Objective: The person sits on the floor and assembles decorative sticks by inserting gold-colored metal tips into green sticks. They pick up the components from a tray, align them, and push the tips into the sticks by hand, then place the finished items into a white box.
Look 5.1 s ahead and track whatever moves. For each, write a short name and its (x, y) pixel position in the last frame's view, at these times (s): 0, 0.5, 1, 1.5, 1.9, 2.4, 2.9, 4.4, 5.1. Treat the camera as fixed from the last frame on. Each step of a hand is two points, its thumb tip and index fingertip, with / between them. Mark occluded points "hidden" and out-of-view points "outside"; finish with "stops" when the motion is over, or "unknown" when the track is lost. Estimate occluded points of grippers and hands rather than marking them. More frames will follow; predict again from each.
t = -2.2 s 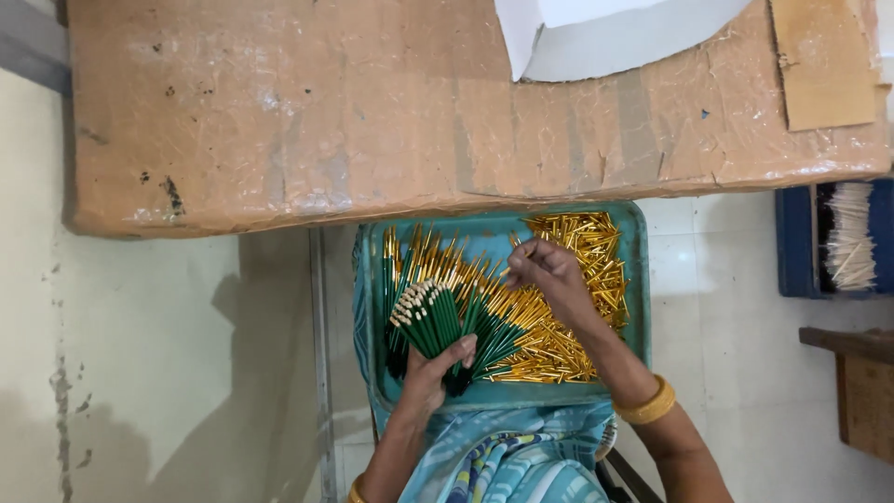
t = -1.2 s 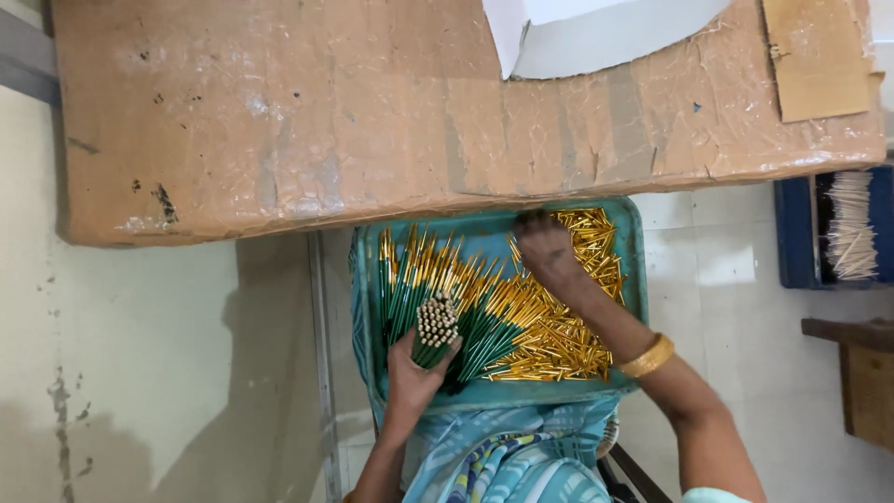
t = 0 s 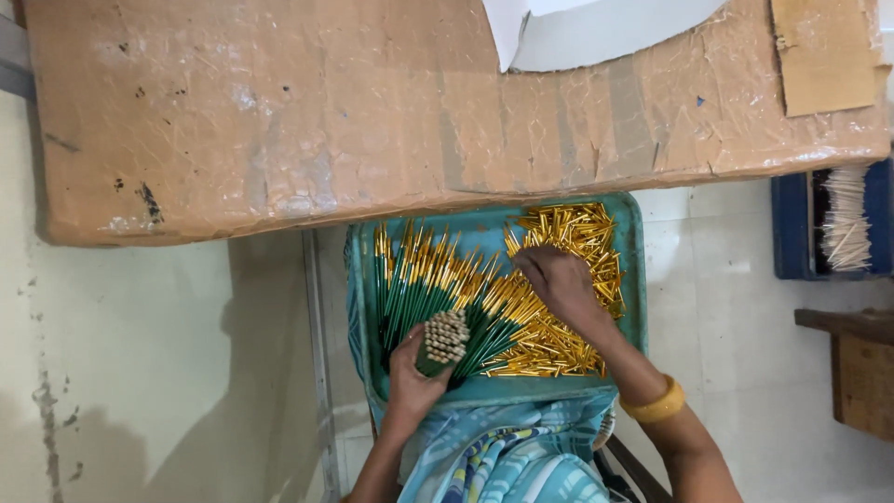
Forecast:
bundle of green sticks: (441, 344) (420, 327) (433, 316) (453, 342) (422, 333) (430, 311) (437, 313) (434, 318) (430, 348)
left hand: (457, 357)/(447, 329) (452, 343)/(443, 336) (472, 335)/(467, 326) (459, 355)/(449, 327) (450, 350)/(440, 346) (465, 331)/(458, 319) (473, 332)/(469, 328) (472, 338)/(467, 329) (453, 364)/(440, 345)
right hand: (514, 266)/(515, 264) (526, 235)/(524, 227) (519, 267)/(516, 271) (508, 277)/(507, 278) (519, 236)/(512, 219) (522, 231)/(526, 227) (527, 265)/(522, 270) (522, 270)/(521, 276) (521, 267)/(509, 253)

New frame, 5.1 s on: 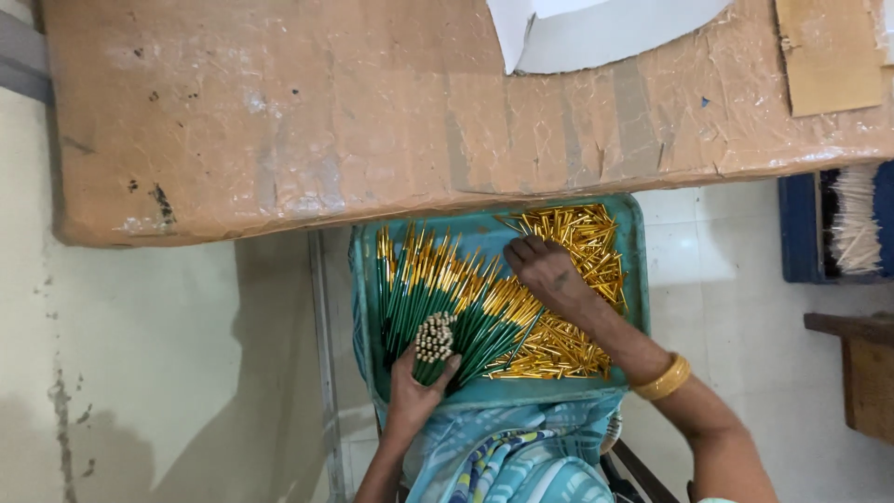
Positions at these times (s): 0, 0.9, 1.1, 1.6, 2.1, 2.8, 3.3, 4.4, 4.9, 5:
bundle of green sticks: (433, 347) (443, 315) (467, 340) (428, 332) (433, 319) (430, 331) (433, 317) (418, 333) (432, 325) (433, 325)
left hand: (456, 361)/(442, 343) (481, 337)/(476, 328) (485, 349)/(477, 324) (456, 350)/(450, 350) (469, 339)/(468, 329) (460, 344)/(452, 339) (470, 335)/(468, 325) (454, 353)/(445, 345) (472, 345)/(470, 336) (475, 344)/(472, 336)
right hand: (523, 265)/(511, 251) (526, 274)/(526, 280) (520, 283)/(518, 289) (521, 239)/(521, 229) (514, 266)/(509, 276) (518, 234)/(516, 220) (521, 256)/(520, 256) (510, 249)/(501, 233) (519, 277)/(516, 281) (520, 280)/(517, 283)

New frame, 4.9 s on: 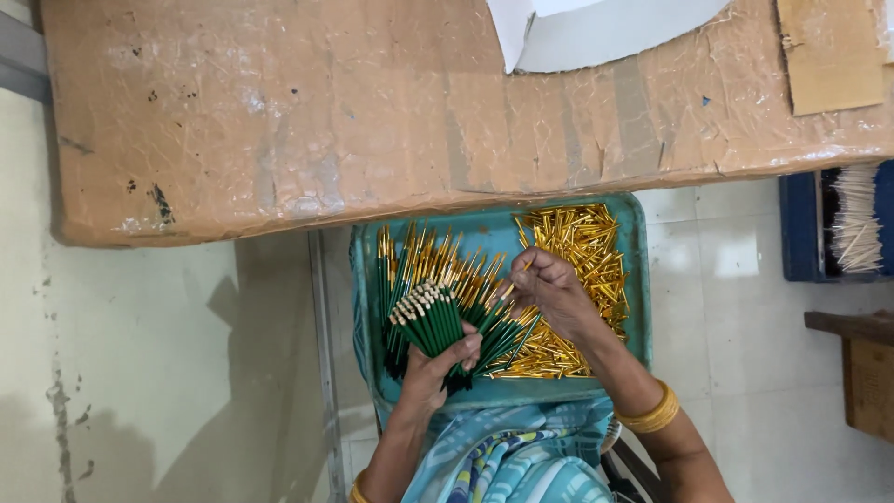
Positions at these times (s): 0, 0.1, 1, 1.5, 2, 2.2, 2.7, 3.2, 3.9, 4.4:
bundle of green sticks: (432, 321) (432, 321) (415, 332) (437, 315) (460, 348) (430, 340) (431, 315) (441, 319) (428, 344) (425, 327)
left hand: (472, 341)/(469, 332) (475, 339)/(472, 332) (450, 344)/(444, 331) (472, 334)/(472, 326) (456, 360)/(446, 329) (453, 352)/(444, 342) (469, 333)/(465, 322) (481, 335)/(475, 327) (454, 355)/(448, 347) (464, 340)/(463, 331)
right hand: (519, 272)/(516, 276) (520, 275)/(517, 279) (519, 229)/(523, 219) (524, 263)/(518, 269) (524, 274)/(519, 278) (527, 247)/(528, 238) (522, 255)/(518, 255) (521, 274)/(519, 281) (529, 235)/(524, 220) (516, 265)/(511, 268)

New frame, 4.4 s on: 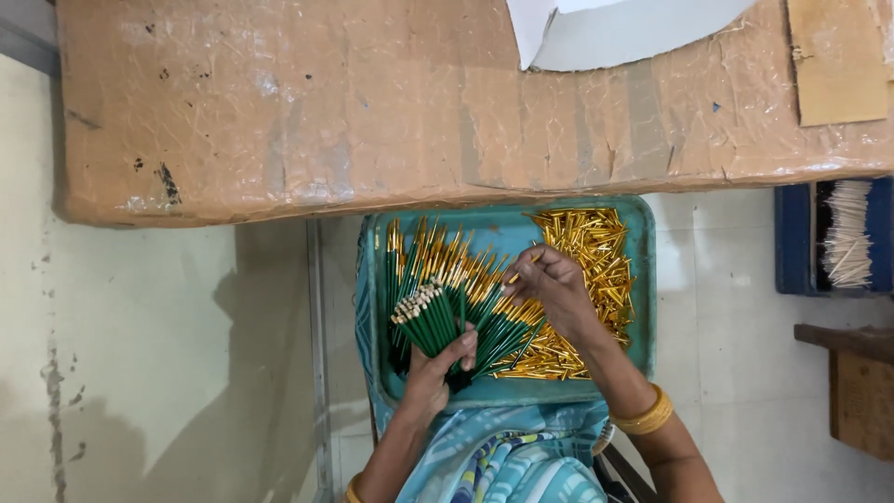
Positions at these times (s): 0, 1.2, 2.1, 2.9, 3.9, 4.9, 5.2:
bundle of green sticks: (430, 321) (426, 325) (471, 350) (439, 309) (437, 341) (437, 313) (445, 315)
left hand: (469, 337)/(468, 328) (462, 340)/(452, 329) (468, 366)/(473, 337) (473, 328)/(469, 312) (455, 353)/(443, 331) (474, 334)/(475, 322) (483, 334)/(480, 326)
right hand: (526, 265)/(520, 267) (537, 235)/(540, 234) (519, 288)/(515, 295) (538, 240)/(539, 233) (532, 239)/(539, 233) (533, 262)/(524, 266) (530, 277)/(526, 283)

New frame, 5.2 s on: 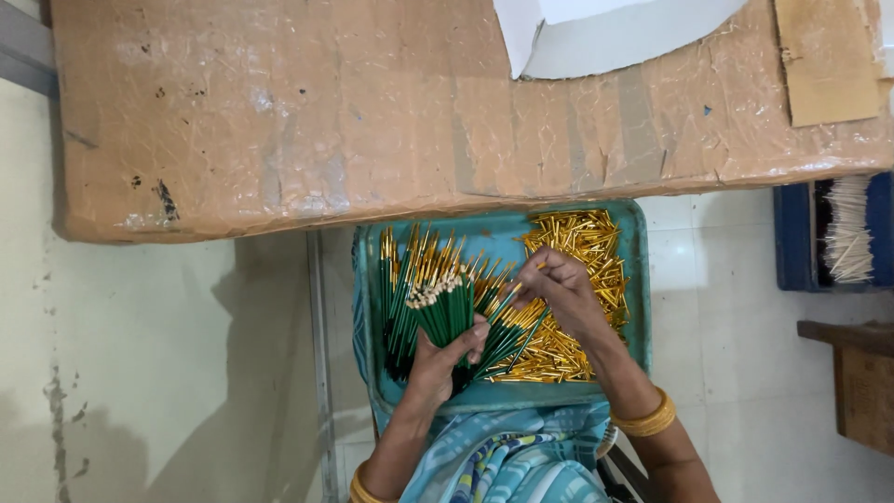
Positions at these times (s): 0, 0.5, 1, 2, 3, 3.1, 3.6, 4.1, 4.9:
bundle of green sticks: (444, 312) (461, 334) (446, 328) (431, 310) (454, 313) (455, 306) (453, 321) (457, 321) (411, 345)
left hand: (482, 329)/(479, 322) (485, 345)/(476, 330) (485, 332)/(475, 320) (473, 326)/(472, 314) (497, 319)/(490, 305) (497, 316)/(490, 302) (496, 332)/(490, 325) (488, 339)/(489, 332) (440, 350)/(436, 352)
right hand: (527, 272)/(524, 278) (518, 282)/(514, 292) (506, 293)/(505, 283) (523, 197)/(520, 154) (562, 263)/(560, 265) (557, 260)/(547, 268) (516, 294)/(521, 299) (521, 300)/(516, 303) (533, 232)/(537, 231)

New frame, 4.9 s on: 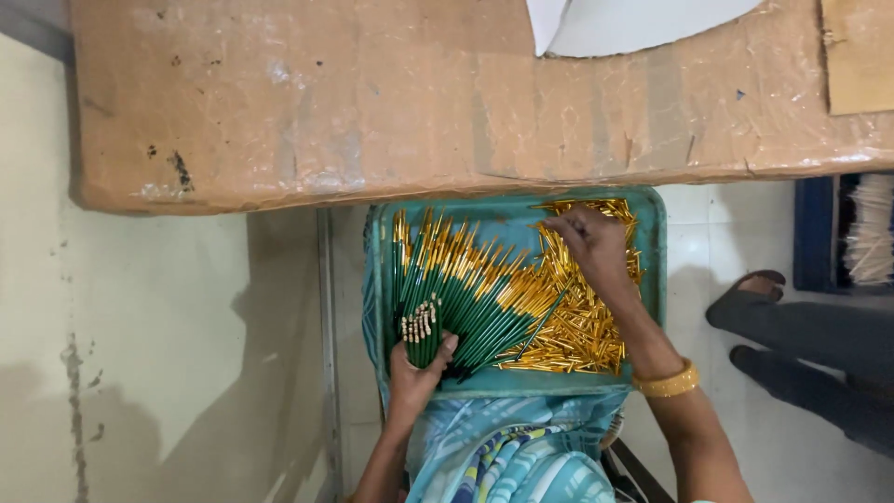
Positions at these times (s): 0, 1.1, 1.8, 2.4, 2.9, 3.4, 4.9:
bundle of green sticks: (422, 334) (459, 324) (487, 347) (447, 329) (419, 343) (448, 320) (469, 352)
left hand: (451, 340)/(448, 341) (497, 340)/(502, 334) (494, 355)/(487, 332) (474, 337)/(470, 323) (450, 350)/(443, 349) (485, 336)/(487, 323) (505, 345)/(491, 339)
right hand: (553, 222)/(556, 221) (556, 273)/(543, 280) (533, 293)/(529, 301) (563, 240)/(556, 233) (552, 236)/(548, 230) (543, 256)/(540, 252) (559, 276)/(559, 279)

